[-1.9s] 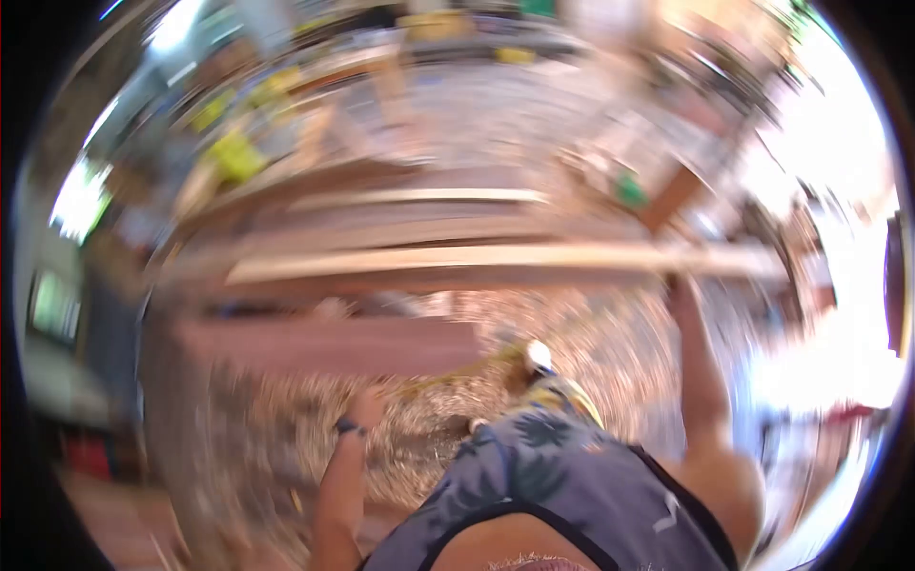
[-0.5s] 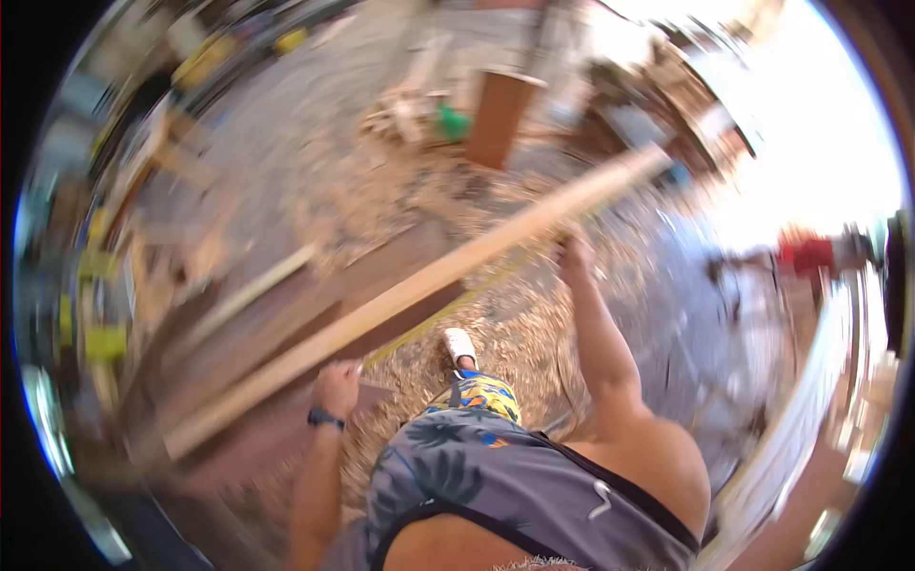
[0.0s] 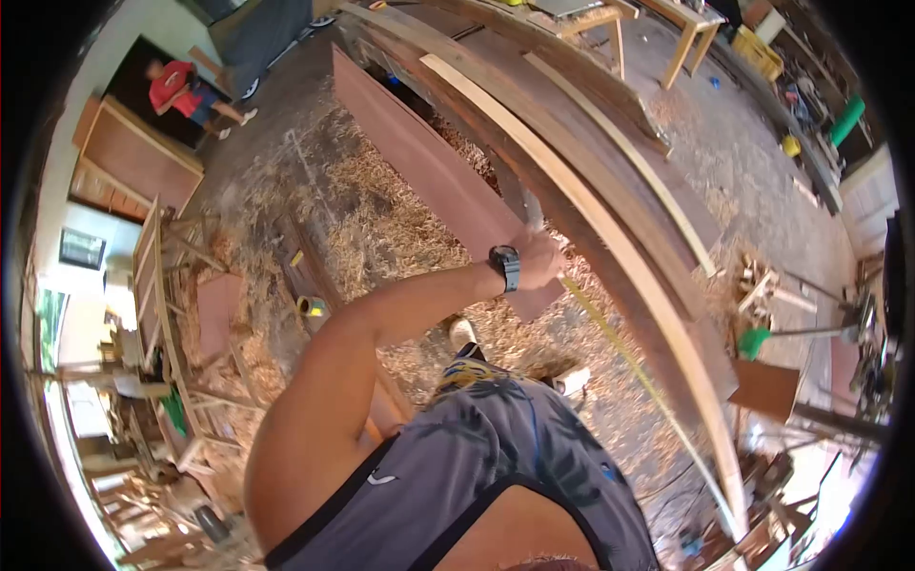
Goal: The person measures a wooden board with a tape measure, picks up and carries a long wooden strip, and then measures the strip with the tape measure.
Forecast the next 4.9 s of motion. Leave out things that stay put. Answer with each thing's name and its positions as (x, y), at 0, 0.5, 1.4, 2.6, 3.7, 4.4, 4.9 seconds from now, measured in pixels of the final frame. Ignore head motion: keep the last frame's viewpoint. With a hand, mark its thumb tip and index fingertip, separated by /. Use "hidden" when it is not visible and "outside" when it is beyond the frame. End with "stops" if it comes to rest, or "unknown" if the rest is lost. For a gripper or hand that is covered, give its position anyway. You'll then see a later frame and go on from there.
yellow tape measure: (559, 273) (452, 220) (433, 83) (444, 76) stops
left hand: (558, 274)/(549, 271) (447, 224)/(445, 221) (435, 80)/(435, 81) (444, 74)/(444, 73) stops
right hand: (593, 451)/(589, 449) (567, 381)/(568, 381) (522, 284)/(520, 287) (451, 236)/(442, 245) (471, 79)/(468, 85) stops

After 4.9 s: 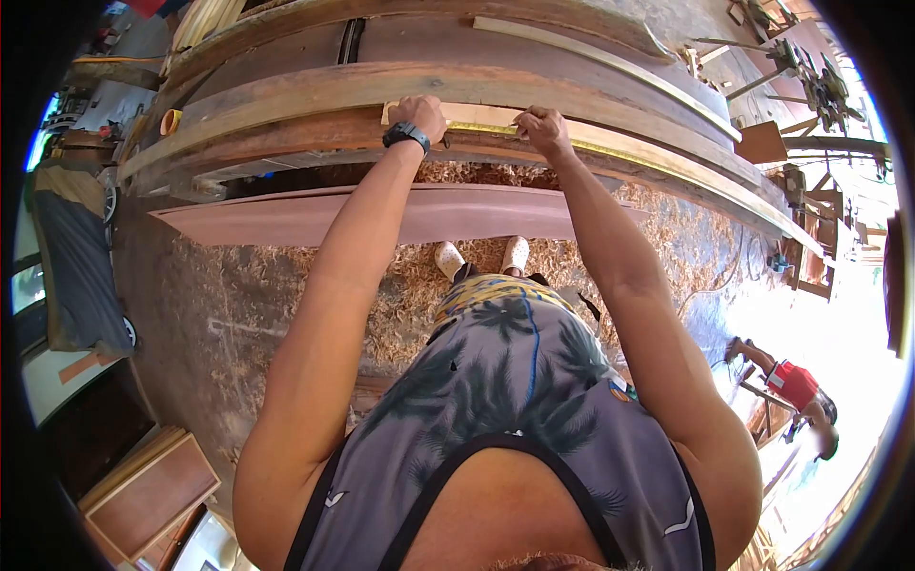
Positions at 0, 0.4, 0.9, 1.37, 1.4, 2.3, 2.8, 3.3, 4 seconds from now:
yellow tape measure: (442, 124) (444, 123) (443, 124) (473, 262) (477, 263) (490, 298) (473, 333) (456, 369) (447, 379)
left hand: (441, 117)/(433, 110) (437, 114)/(432, 109) (444, 121)/(434, 121) (477, 267)/(466, 266) (483, 269)/(472, 268) (503, 304)/(488, 304) (495, 351)/(488, 361) (449, 349)/(448, 329) (441, 364)/(444, 349)
right hand: (522, 114)/(517, 120) (536, 113)/(533, 116) (598, 238)/(591, 242) (699, 235)/(703, 228) (705, 239)/(707, 232) (550, 243)/(531, 239) (495, 300)/(481, 293) (453, 325)/(436, 306) (418, 367)/(406, 352)

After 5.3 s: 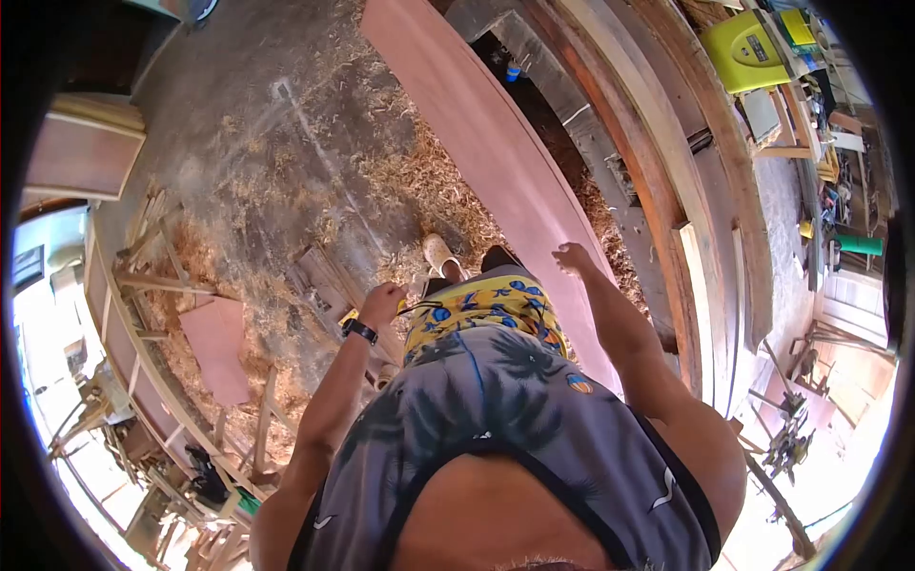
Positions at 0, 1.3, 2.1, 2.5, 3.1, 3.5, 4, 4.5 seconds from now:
yellow tape measure: (396, 301) hidden hidden hidden (263, 252) (244, 221) (224, 182) (220, 106)
long reddish plywood sheets: (508, 164) (466, 144) (458, 135) (457, 123) (410, 96) (349, 50) (361, 18) (381, 41)
left hand: (407, 291)/(401, 299) (382, 250)/(375, 264) (363, 264)/(362, 279) (341, 280)/(344, 279) (267, 243)/(269, 234) (257, 209)/(259, 206) (227, 176)/(229, 176) (224, 102)/(225, 102)
right hand: (551, 253)/(554, 252) (497, 176)/(510, 167) (503, 169)/(505, 159) (497, 161)/(504, 159) (460, 162)/(466, 165) (391, 103)/(400, 106) (385, 80)/(394, 85) (370, 65)/(381, 66)

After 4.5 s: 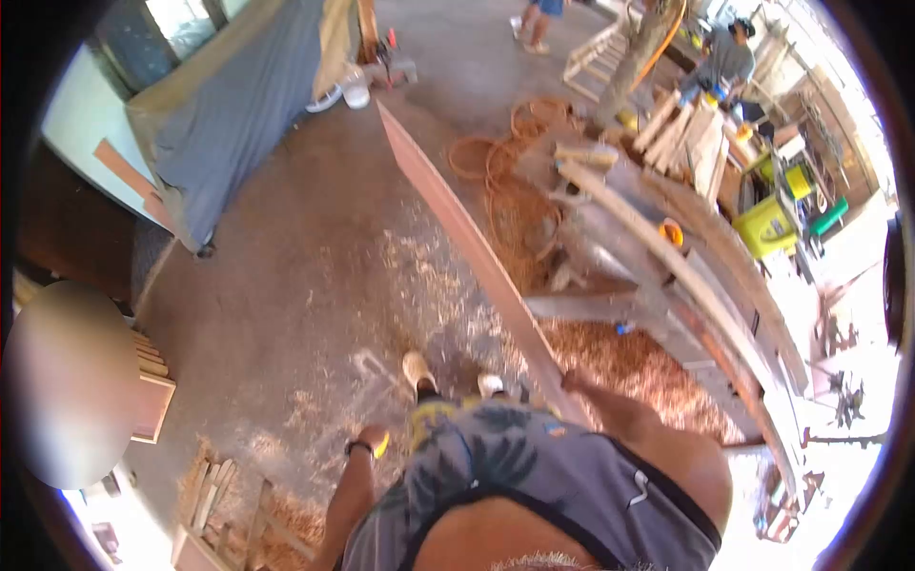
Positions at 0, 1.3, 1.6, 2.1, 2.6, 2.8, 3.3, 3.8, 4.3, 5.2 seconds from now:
yellow tape measure: (380, 445) (347, 314) (355, 302) (371, 279) (375, 278) (379, 284) (397, 279) (366, 295) (402, 332) (457, 465)
long reddish plywood sheets: (526, 335) (508, 251) (537, 270) (540, 266) (538, 249) (533, 255) (537, 263) (541, 271) (575, 311) (567, 390)
left hand: (385, 441)/(383, 438) (363, 311)/(358, 311) (377, 291)/(368, 297) (386, 274)/(373, 279) (389, 275)/(379, 281) (392, 280)/(384, 287) (408, 276)/(399, 282) (381, 290)/(372, 296) (419, 324)/(407, 328) (465, 501)/(461, 498)
right hand: (561, 385)/(565, 380) (518, 309)/(518, 311) (531, 302)/(528, 299) (532, 289)/(530, 286) (537, 271)/(535, 272) (532, 270)/(531, 272) (528, 275)/(526, 278) (535, 287)/(533, 289) (572, 338)/(570, 339) (594, 415)/(593, 410)

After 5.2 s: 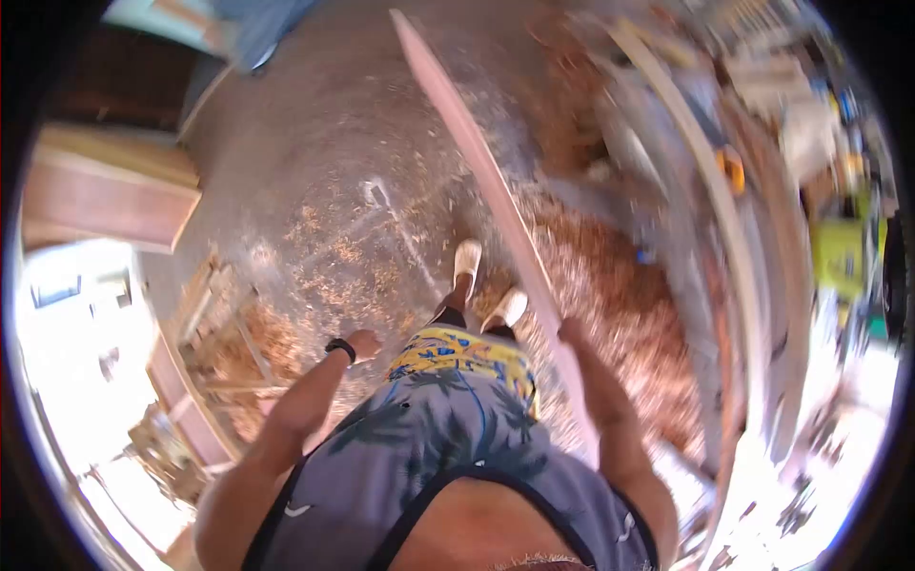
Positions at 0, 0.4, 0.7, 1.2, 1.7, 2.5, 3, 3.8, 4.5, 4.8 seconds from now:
yellow tape measure: (371, 307) (377, 373) (361, 369) (346, 353) (303, 359) (298, 321) (380, 383) (563, 503) (639, 533) (648, 543)
long reddish plywood sheets: (536, 285) (561, 297) (569, 321) (563, 326) (537, 333) (495, 361) stops
left hand: (375, 354)/(374, 350) (385, 368)/(375, 369) (372, 363)/(363, 365) (354, 351)/(346, 350) (309, 358)/(301, 357) (307, 324)/(301, 316) (387, 392)/(384, 381) (552, 513)/(545, 510) (633, 534)/(634, 528) (646, 546)/(649, 539)
right hand: (559, 332)/(561, 327) (569, 338)/(569, 335) (571, 347)/(569, 343) (574, 360)/(573, 358) (542, 366)/(544, 364) (427, 387)/(439, 387) (393, 460)/(403, 458) (549, 515)/(551, 511) (634, 543)/(639, 536) (641, 547)/(644, 543)

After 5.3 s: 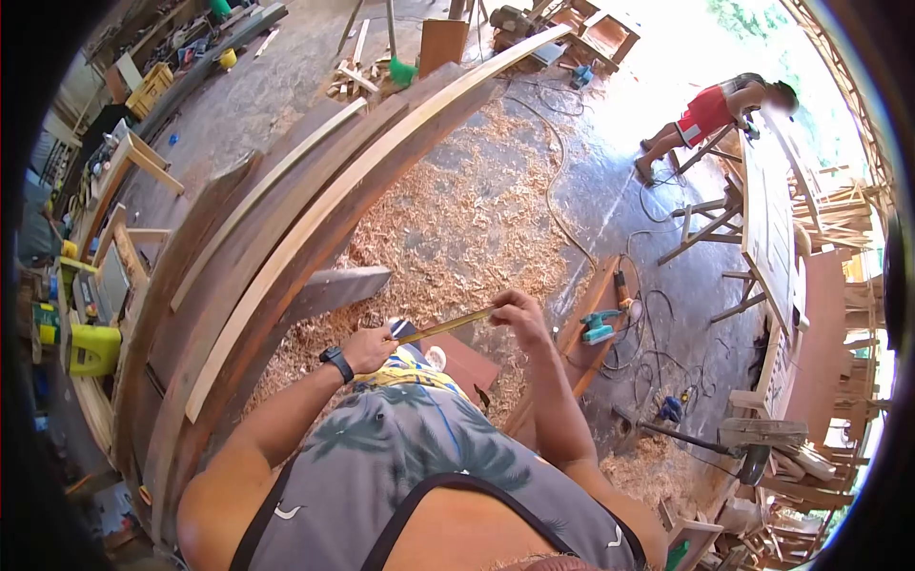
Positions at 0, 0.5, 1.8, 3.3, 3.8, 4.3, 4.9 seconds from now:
yellow tape measure: (399, 333) (398, 218) (382, 186) (354, 187) (414, 115) (421, 114) (401, 128)
long pale wooden board: (336, 193) (336, 193) (354, 188) (353, 283) stops
left hand: (395, 344)/(389, 342) (399, 232)/(396, 236) (387, 185)/(386, 189) (351, 190)/(350, 196) (404, 134)/(398, 139) (412, 127)/(407, 131) (405, 125)/(400, 128)
right hand: (497, 309)/(493, 303) (540, 137)/(534, 140) (485, 84)/(472, 77) (379, 130)/(379, 140) (497, 58)/(495, 62) (495, 68)/(495, 74) (516, 54)/(510, 59)

